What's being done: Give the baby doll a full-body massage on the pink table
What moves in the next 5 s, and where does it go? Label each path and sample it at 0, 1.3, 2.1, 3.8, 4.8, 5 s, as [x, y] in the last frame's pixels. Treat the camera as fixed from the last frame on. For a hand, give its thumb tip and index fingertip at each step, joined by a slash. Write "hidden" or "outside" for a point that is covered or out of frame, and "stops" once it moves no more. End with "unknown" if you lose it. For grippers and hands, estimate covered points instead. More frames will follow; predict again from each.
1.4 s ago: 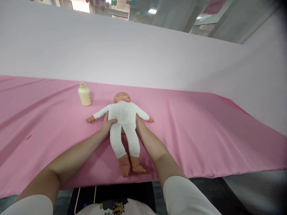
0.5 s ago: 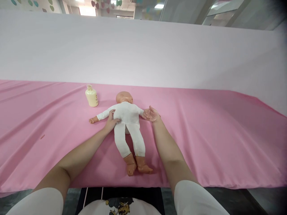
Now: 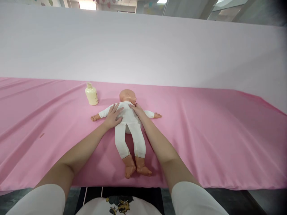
left hand: [123, 119]/[124, 110] [124, 107]/[120, 105] [99, 87]/[99, 82] [132, 104]/[137, 99] [125, 95]/[125, 91] [122, 97]/[123, 93]

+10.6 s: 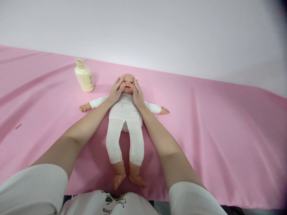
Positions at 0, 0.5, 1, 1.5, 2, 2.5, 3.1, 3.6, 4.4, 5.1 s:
left hand: [124, 85]/[124, 77] [125, 84]/[125, 77] [124, 84]/[122, 77] [124, 85]/[127, 80] [126, 86]/[127, 83] [126, 86]/[127, 84] [125, 86]/[127, 84] [125, 87]/[124, 82] [124, 88]/[128, 81] [126, 89]/[128, 81]
right hand: [133, 85]/[134, 77] [134, 85]/[133, 78] [131, 85]/[136, 79] [133, 85]/[136, 79] [132, 86]/[129, 80] [133, 86]/[128, 84] [133, 86]/[129, 85] [134, 86]/[132, 84] [131, 87]/[131, 78] [132, 86]/[134, 77]

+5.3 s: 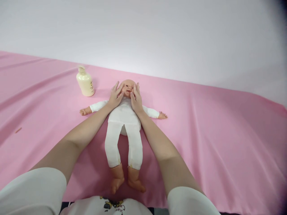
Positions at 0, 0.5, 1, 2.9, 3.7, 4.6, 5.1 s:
left hand: [124, 93]/[124, 84] [126, 94]/[129, 87] [124, 93]/[122, 84] [120, 88]/[121, 83] [123, 90]/[120, 83] [126, 95]/[120, 83] [125, 96]/[119, 82]
right hand: [131, 92]/[133, 82] [132, 91]/[135, 83] [134, 89]/[137, 85] [135, 90]/[135, 84] [131, 91]/[135, 85] [126, 94]/[136, 85] [125, 96]/[136, 85]

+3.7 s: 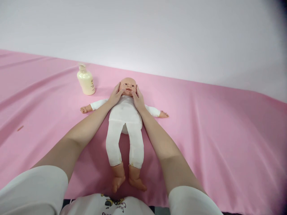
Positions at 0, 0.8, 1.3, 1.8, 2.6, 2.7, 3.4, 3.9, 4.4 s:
left hand: [124, 89]/[121, 81] [127, 93]/[121, 81] [126, 95]/[120, 81] [122, 92]/[122, 80] [121, 85]/[121, 82] [123, 86]/[122, 82] [129, 94]/[122, 80] [127, 95]/[121, 81] [124, 94]/[122, 81]
right hand: [132, 90]/[136, 84] [127, 93]/[137, 83] [126, 95]/[137, 83] [131, 94]/[136, 84] [137, 88]/[136, 84] [137, 88]/[136, 84] [128, 92]/[137, 84] [127, 95]/[137, 83] [128, 95]/[137, 83]

